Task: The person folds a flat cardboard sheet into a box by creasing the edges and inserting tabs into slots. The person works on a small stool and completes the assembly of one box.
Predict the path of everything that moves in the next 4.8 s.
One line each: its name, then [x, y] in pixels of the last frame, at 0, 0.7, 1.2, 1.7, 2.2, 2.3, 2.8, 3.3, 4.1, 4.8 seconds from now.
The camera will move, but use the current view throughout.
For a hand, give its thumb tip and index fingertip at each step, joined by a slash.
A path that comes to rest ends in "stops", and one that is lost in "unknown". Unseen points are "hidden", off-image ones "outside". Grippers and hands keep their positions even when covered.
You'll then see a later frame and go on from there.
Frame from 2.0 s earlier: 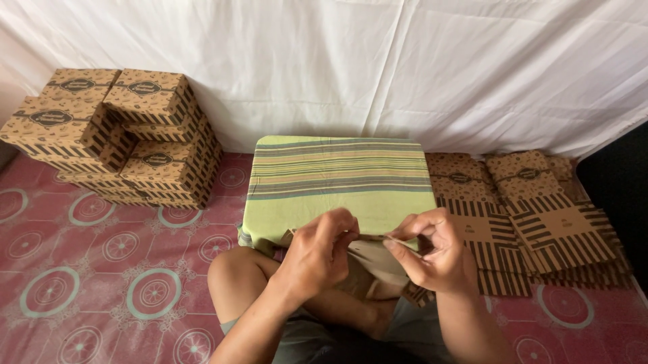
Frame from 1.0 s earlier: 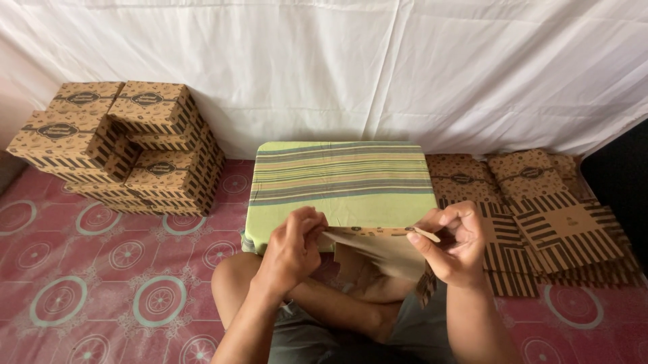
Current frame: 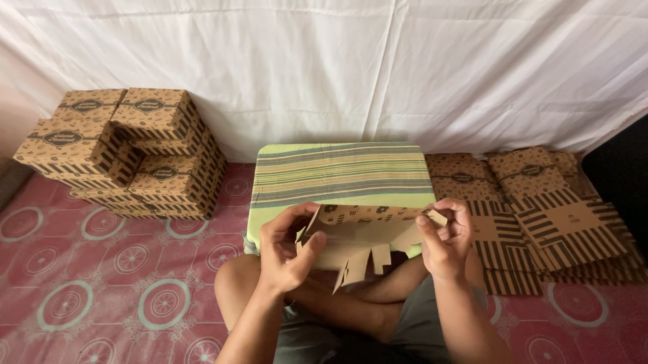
printed brown cardboard box blank: [362, 235] [347, 247] [346, 244] [346, 245] [347, 241] [347, 241] [341, 238] [336, 234] [334, 228] [337, 228]
left hand: [325, 234]/[321, 214] [338, 230]/[351, 221] [338, 226]/[347, 217] [342, 220]/[342, 215] [335, 219]/[338, 215] [336, 220]/[339, 215] [326, 219]/[329, 212] [319, 214]/[322, 214] [304, 209]/[305, 211] [300, 207]/[299, 211]
right hand: [419, 217]/[438, 209] [361, 216]/[355, 221] [361, 217]/[362, 218] [361, 217]/[363, 215] [365, 216]/[369, 214] [367, 213]/[369, 215] [366, 212]/[370, 211] [372, 209]/[371, 212] [380, 202]/[382, 202] [391, 202]/[392, 202]

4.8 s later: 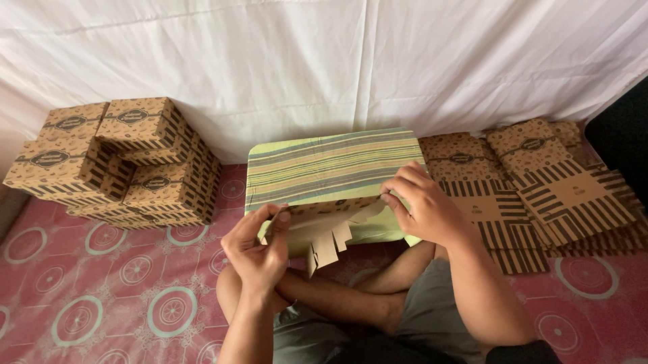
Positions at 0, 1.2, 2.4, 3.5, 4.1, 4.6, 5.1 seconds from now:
printed brown cardboard box blank: [326, 229] [339, 238] [330, 225] [326, 193] [327, 200] [329, 200] [323, 197]
left hand: [285, 211]/[284, 215] [324, 215]/[323, 214] [295, 213]/[292, 213] [260, 157]/[258, 160] [285, 160]/[249, 143] [256, 228]/[235, 211] [331, 275]/[324, 262]
right hand: [381, 196]/[382, 196] [354, 210]/[356, 210] [375, 199]/[380, 200] [391, 214]/[394, 189] [388, 217]/[437, 197] [425, 203]/[443, 198] [372, 250]/[372, 233]

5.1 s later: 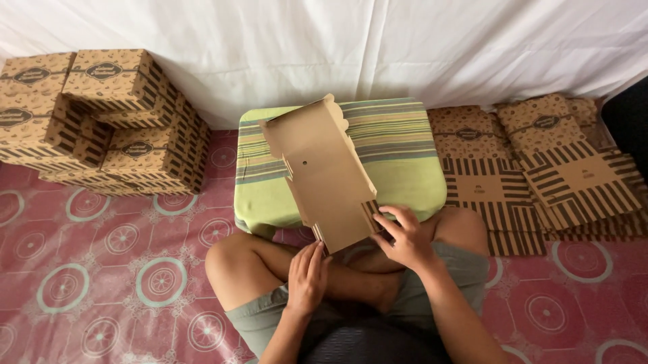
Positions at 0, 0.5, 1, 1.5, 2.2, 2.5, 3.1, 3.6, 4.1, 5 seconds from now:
printed brown cardboard box blank: [322, 174] [317, 162] [316, 155] [312, 153] stops
left hand: [328, 257]/[321, 244] [299, 233]/[307, 220] [294, 209]/[286, 194] [275, 206]/[265, 192] [327, 213]/[321, 201] [343, 201]/[342, 187] [346, 199]/[342, 191] [343, 197]/[344, 193] [344, 194]/[345, 191] [345, 194]/[343, 188]
right hand: [372, 233]/[374, 215] [367, 211]/[358, 198] [363, 197]/[358, 183] [351, 208]/[351, 195] [357, 189]/[361, 174] [356, 192]/[361, 175] [352, 193]/[360, 177] [351, 192]/[360, 177] [348, 194]/[356, 181] [355, 192]/[359, 183]

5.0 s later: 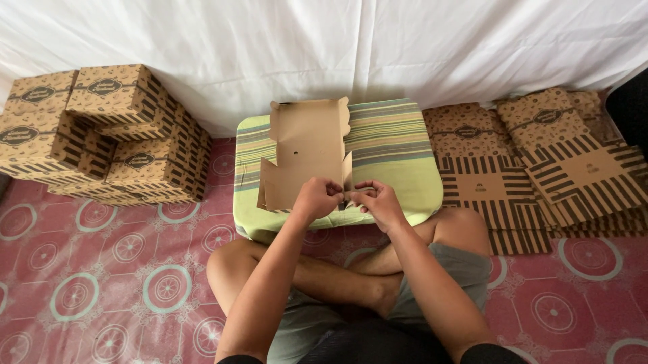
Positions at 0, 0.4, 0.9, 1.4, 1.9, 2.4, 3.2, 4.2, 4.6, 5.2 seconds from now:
printed brown cardboard box blank: [308, 156] [308, 157] [308, 156] [308, 157] [307, 157] [310, 157] [334, 152] [342, 154] stops
left hand: [341, 198]/[340, 192] [338, 196]/[339, 189] [339, 195]/[337, 186] [343, 197]/[335, 180] [349, 195]/[333, 164] [308, 224]/[308, 194] [321, 201]/[321, 195] [327, 217]/[316, 200] [337, 212]/[320, 203] [341, 206]/[322, 203]
right hand: [351, 196]/[355, 187] [349, 197]/[354, 189] [344, 206]/[345, 193] [345, 212]/[356, 192] [347, 214]/[353, 190] [347, 207]/[347, 194] [379, 197]/[378, 178] [343, 208]/[340, 202] stops

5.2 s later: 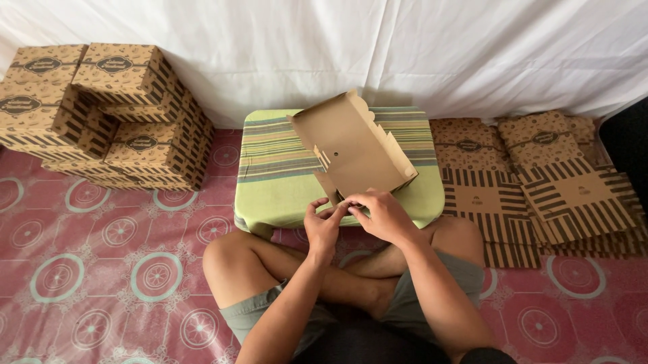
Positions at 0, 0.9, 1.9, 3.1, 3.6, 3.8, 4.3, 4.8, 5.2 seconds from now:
printed brown cardboard box blank: [351, 154] [353, 153] [354, 154] [348, 158] [347, 162] [345, 161] [341, 161] stops
left hand: [348, 204]/[327, 200] [349, 202]/[331, 197] [361, 212]/[351, 197] [335, 202]/[335, 206] [314, 202]/[315, 210] [313, 207]/[314, 210] [297, 199]/[294, 170] [317, 148]/[321, 159] [318, 157]/[319, 167]
right hand: [351, 211]/[346, 202] [355, 202]/[346, 196] [351, 201]/[351, 187] [395, 175]/[409, 162] [394, 192]/[406, 201] [388, 192]/[404, 201] [399, 170]/[393, 169] [379, 129]/[361, 152] [357, 134]/[360, 156]

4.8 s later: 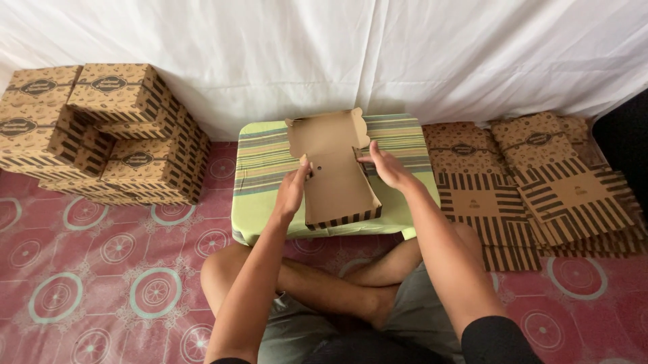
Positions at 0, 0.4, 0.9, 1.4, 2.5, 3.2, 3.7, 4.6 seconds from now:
printed brown cardboard box blank: [334, 170] [334, 170] [334, 171] [333, 173] [306, 185] [301, 185] [303, 185] [310, 185]
left hand: [311, 158]/[315, 168] [313, 167]/[315, 177] [321, 172]/[291, 163] [302, 173]/[303, 175] [340, 190]/[339, 189] [339, 187]/[337, 186] [344, 182]/[338, 185] [345, 189]/[342, 190]
right hand: [372, 137]/[356, 160] [350, 143]/[355, 163] [357, 148]/[377, 148] [368, 174]/[376, 178] [352, 204]/[359, 181] [345, 191]/[355, 180] [349, 189]/[360, 178] [359, 189]/[367, 178]

